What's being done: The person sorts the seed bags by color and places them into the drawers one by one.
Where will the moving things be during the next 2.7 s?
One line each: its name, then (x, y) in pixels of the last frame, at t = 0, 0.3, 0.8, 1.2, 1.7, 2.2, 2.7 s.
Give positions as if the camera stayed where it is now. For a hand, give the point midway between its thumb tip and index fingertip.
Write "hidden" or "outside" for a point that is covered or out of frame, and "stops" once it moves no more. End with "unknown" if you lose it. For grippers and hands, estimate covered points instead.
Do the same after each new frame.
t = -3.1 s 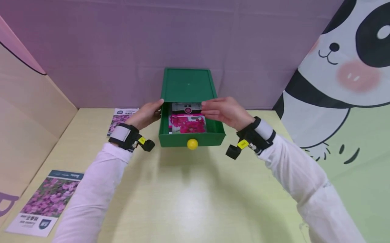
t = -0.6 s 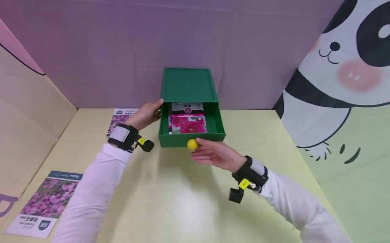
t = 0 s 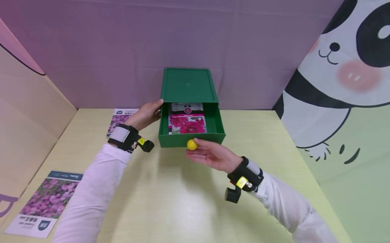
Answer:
green drawer with yellow knob: (192, 132) (192, 132) (192, 131) (193, 131) (193, 127) (192, 125) (191, 122)
right hand: (195, 141) (195, 141) (195, 140) (195, 139) (196, 134) (195, 131) (194, 127)

